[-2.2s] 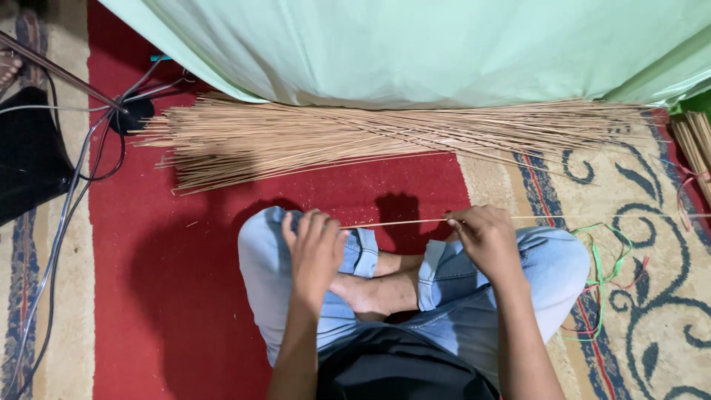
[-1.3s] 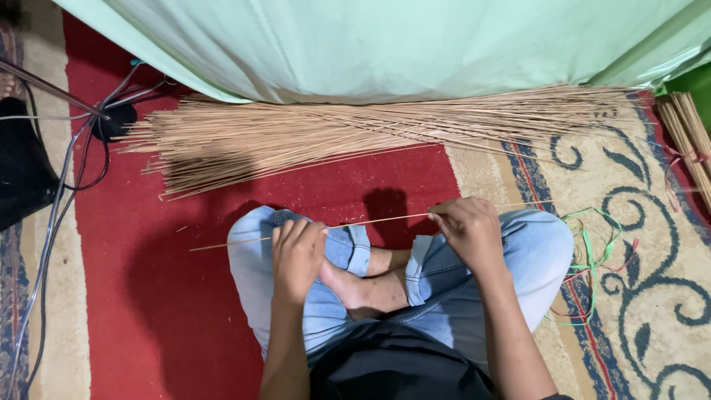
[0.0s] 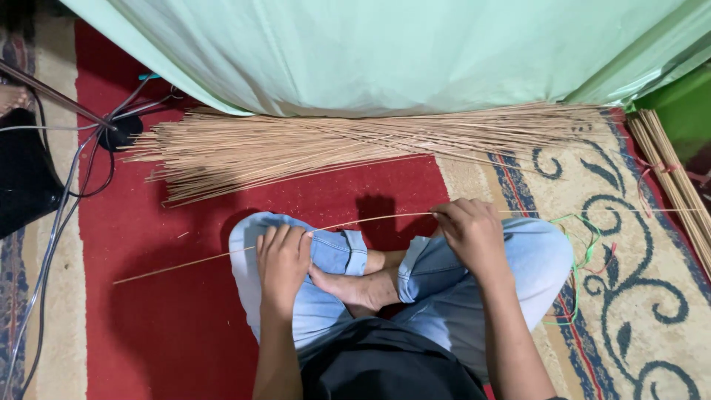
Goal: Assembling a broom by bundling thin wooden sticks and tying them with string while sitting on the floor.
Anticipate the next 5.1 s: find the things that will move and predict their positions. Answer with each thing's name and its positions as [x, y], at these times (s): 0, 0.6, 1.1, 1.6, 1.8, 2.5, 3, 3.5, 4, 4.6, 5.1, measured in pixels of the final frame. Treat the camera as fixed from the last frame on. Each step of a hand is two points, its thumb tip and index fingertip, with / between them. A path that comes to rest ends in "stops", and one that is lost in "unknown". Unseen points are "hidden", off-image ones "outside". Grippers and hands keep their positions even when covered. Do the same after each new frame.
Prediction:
thin wooden stick: [405, 214] [422, 216] [427, 193] [399, 215] [392, 206] [387, 188] [370, 203] [376, 197] [411, 219] [486, 204] [509, 189]
left hand: [312, 233]/[304, 237] [320, 229]/[308, 231] [309, 215]/[300, 223] [333, 224]/[326, 227] [325, 211]/[319, 213] [347, 173]/[339, 177] [393, 190]/[381, 191] [371, 190]/[360, 191] [340, 219]/[323, 221] [332, 223]/[322, 230] [320, 211]/[317, 209]
right hand: [436, 217]/[434, 213] [455, 218]/[454, 216] [459, 198]/[459, 196] [398, 205]/[403, 206] [390, 198]/[393, 195] [441, 176]/[438, 169] [447, 189]/[446, 184] [433, 193]/[434, 189] [480, 198]/[477, 194] [437, 208]/[436, 205] [420, 199]/[425, 194]

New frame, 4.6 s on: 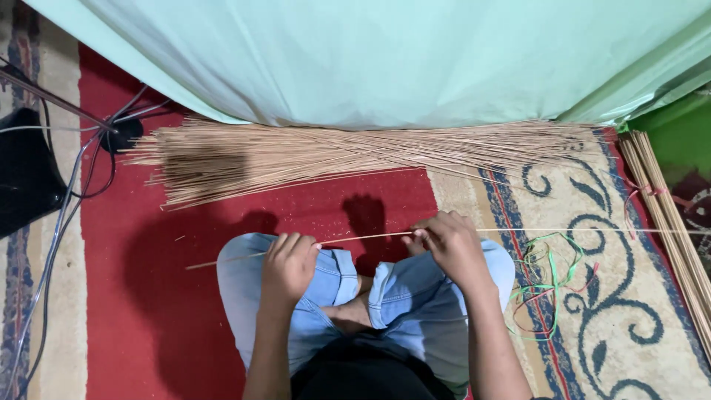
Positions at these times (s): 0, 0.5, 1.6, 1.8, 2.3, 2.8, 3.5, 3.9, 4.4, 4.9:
thin wooden stick: [467, 230] [486, 214] [400, 206] [403, 211] stops
thin wooden stick: hidden hidden [344, 172] [344, 172] [344, 172] [360, 173] [378, 184] [362, 203] [457, 231] [490, 245]
left hand: [317, 243]/[308, 249] [308, 227]/[306, 225] [319, 215]/[316, 204] [312, 201]/[301, 181] [314, 209]/[303, 188] [315, 205]/[305, 185] [311, 200]/[315, 186] [261, 220]/[254, 219] [291, 227]/[285, 231] [303, 241]/[294, 244]
right hand: [418, 232]/[418, 229] [404, 221]/[409, 216] [420, 209]/[425, 209] [416, 212]/[426, 205] [399, 229]/[401, 208] [406, 225]/[403, 208] [384, 198]/[383, 175] [414, 214]/[417, 211] [441, 231]/[442, 231] [414, 241]/[416, 238]

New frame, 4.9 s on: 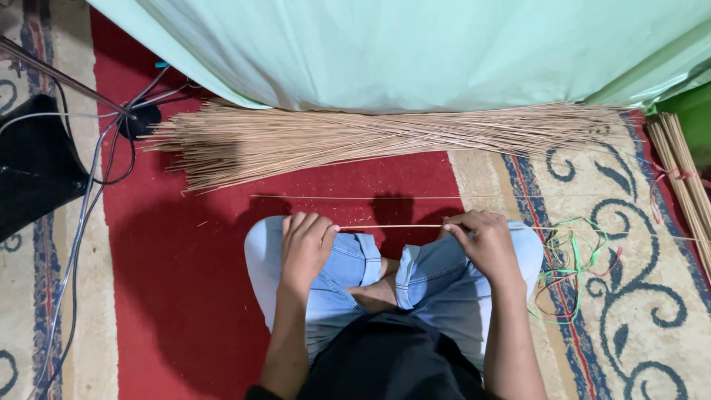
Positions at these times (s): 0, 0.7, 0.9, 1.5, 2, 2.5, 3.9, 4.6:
thin wooden stick: [528, 228] [541, 227] [539, 230] [530, 220] [476, 218] [477, 219] [485, 246] [471, 243]
left hand: [336, 226]/[327, 228] [328, 235]/[321, 239] [340, 236]/[332, 233] [338, 234]/[332, 237] [327, 226]/[320, 229] [324, 227]/[320, 234] [328, 245]/[319, 240] [344, 238]/[331, 244]
right hand: [448, 225]/[449, 222] [452, 227]/[456, 224] [445, 226]/[450, 223] [448, 223]/[450, 218] [445, 223]/[445, 214] [447, 221]/[450, 220] [437, 243]/[438, 240] [423, 242]/[420, 241]

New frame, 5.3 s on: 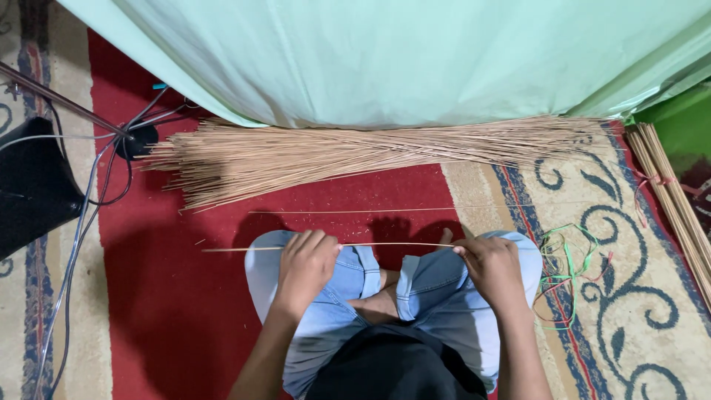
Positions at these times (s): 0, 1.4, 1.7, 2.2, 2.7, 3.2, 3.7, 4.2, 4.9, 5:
thin wooden stick: [424, 209] [424, 209] [424, 209] [424, 209] [424, 209] [429, 209] [434, 211] [436, 215] [444, 212] [446, 213]
thin wooden stick: [467, 247] [359, 237] [440, 232] [493, 238] [450, 223] [473, 213] [453, 211] [442, 211] [447, 209] [448, 211]
left hand: [343, 246]/[333, 251] [333, 240]/[329, 243] [330, 243]/[324, 246] [330, 245]/[313, 252] [332, 228]/[320, 234] [279, 217]/[276, 217] [275, 213]/[269, 214] [267, 211]/[262, 210] [281, 210]/[274, 208] [284, 210]/[276, 207]
right hand: [452, 251]/[452, 249] [455, 236]/[454, 232] [459, 238]/[456, 234] [445, 237]/[451, 234] [438, 227]/[436, 224] [439, 213]/[438, 212] [424, 216]/[423, 213] stops

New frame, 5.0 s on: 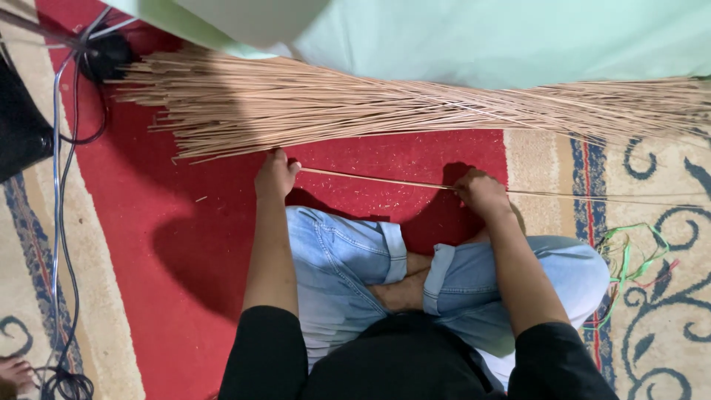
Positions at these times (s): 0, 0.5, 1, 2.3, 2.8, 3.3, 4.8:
thin wooden stick: [489, 191] [492, 194] [496, 194] [476, 187] [410, 199] [287, 179] [462, 156]
thin wooden stick: [494, 192] [496, 197] [500, 195] [478, 188] [413, 201] [287, 179] [473, 253]
left hand: [296, 166]/[285, 160] [300, 173]/[293, 170] [298, 173]/[289, 169] [277, 163]/[276, 163] [356, 191]/[361, 178] [313, 180]/[328, 178] [358, 190]/[356, 186]
right hand: [457, 193]/[456, 185] [455, 194]/[451, 181] [460, 194]/[462, 190] [466, 185]/[463, 183] [421, 203]/[418, 201] [436, 201]/[432, 193] [429, 227]/[458, 152]

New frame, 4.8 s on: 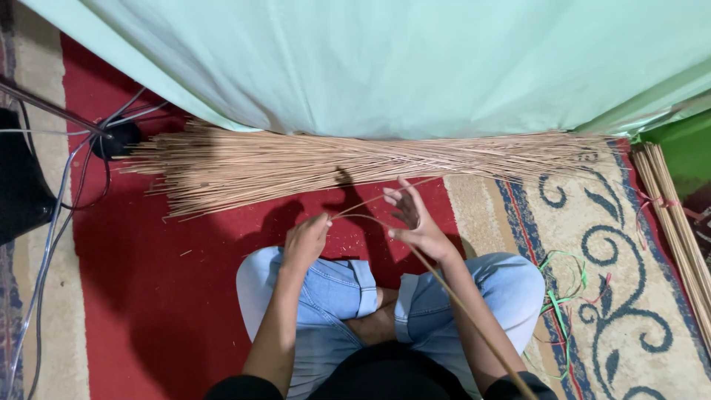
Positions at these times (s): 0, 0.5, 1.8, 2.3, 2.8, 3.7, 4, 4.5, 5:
thin wooden stick: [405, 186] [391, 131] [445, 206] [379, 221] [354, 220] [371, 223] [364, 222] [377, 225] [382, 228]
thin wooden stick: [428, 264] [426, 285] [440, 206] [379, 222] [349, 222] [374, 223] [366, 223] [383, 225] [387, 227]
left hand: [329, 226]/[328, 224] [334, 228]/[336, 234] [314, 220]/[301, 224] [317, 229]/[307, 232] [316, 230]/[309, 233] [326, 226]/[326, 231] [316, 224]/[316, 227] [341, 225]/[341, 228] [330, 237]/[328, 235]
right hand: [385, 235]/[399, 178] [357, 225]/[382, 165] [476, 200]/[490, 191] [473, 201]/[513, 202] [445, 209]/[441, 210] [407, 224]/[409, 223] [411, 222]/[412, 221] [411, 225]/[409, 222] [410, 236]/[412, 219]

